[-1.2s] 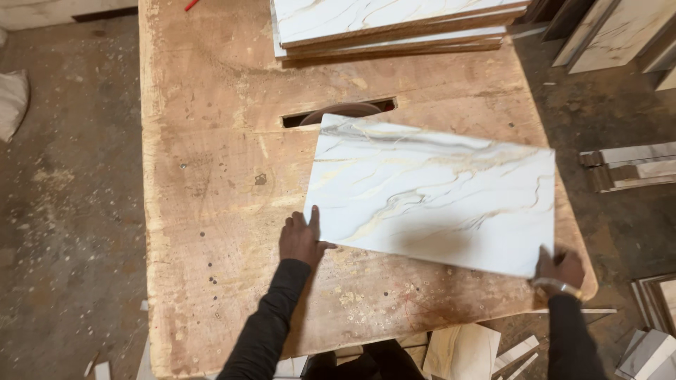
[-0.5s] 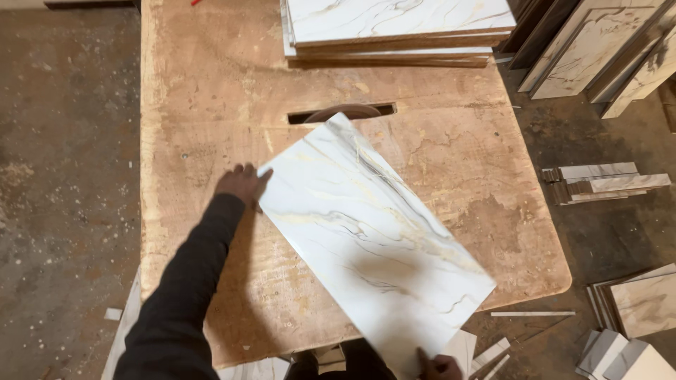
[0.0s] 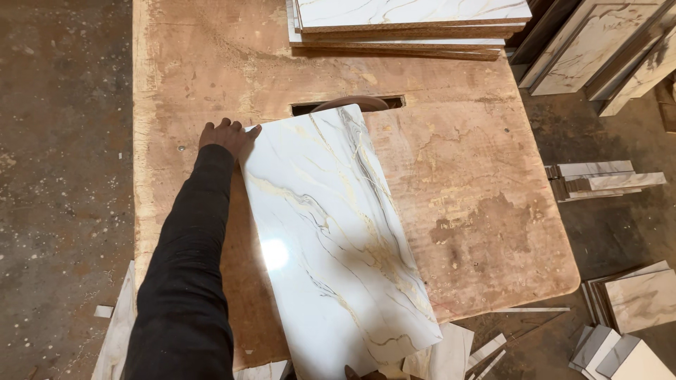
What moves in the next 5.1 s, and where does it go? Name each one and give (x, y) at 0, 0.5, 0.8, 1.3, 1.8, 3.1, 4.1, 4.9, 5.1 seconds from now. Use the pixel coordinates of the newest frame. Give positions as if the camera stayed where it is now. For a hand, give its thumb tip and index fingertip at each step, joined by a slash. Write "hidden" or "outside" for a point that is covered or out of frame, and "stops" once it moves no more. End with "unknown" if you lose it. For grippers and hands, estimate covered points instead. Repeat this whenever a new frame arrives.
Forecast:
white marble-patterned panel: (334, 239) (336, 244) (355, 250) (353, 284) (319, 274) (284, 237) (241, 199) (358, 237) (370, 230)
left hand: (238, 138)/(267, 118) (241, 148)/(267, 114) (241, 193)/(254, 159) outside/(247, 353) outside/(303, 373) outside/(215, 349) (158, 305)/(123, 258) (412, 368)/(373, 343) (437, 352)/(396, 330)

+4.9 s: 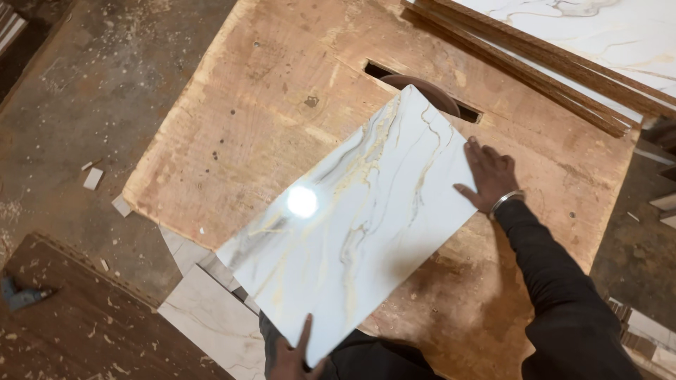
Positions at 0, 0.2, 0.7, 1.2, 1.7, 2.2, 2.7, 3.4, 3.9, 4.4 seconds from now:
white marble-patterned panel: (357, 218) (372, 221) (368, 221) (322, 206) (280, 161) (278, 108) (277, 113) (194, 205) (61, 131) outside
left hand: (326, 359)/(310, 312) (357, 364)/(338, 320) (331, 334)/(339, 310) (255, 326)/(246, 281) (167, 228)/(172, 183) (162, 124)/(179, 71) (172, 123)/(161, 71) (67, 232)/(72, 245) outside outside
right hand: (448, 182)/(464, 136) (457, 170)/(470, 126) (459, 174)/(472, 131) (429, 194)/(455, 157) (383, 203)/(423, 179) (348, 179)/(397, 169) (342, 182)/(394, 174) (300, 194)/(325, 199) (154, 75)/(185, 85) outside

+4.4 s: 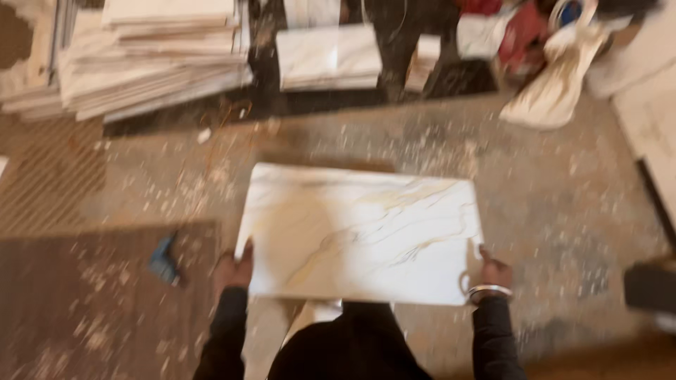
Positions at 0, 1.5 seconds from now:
white marble-patterned panel: (360, 234) (328, 44)
left hand: (251, 233)/(239, 246) (292, 75)/(279, 80)
right hand: (480, 236)/(481, 257) (378, 85)/(390, 82)

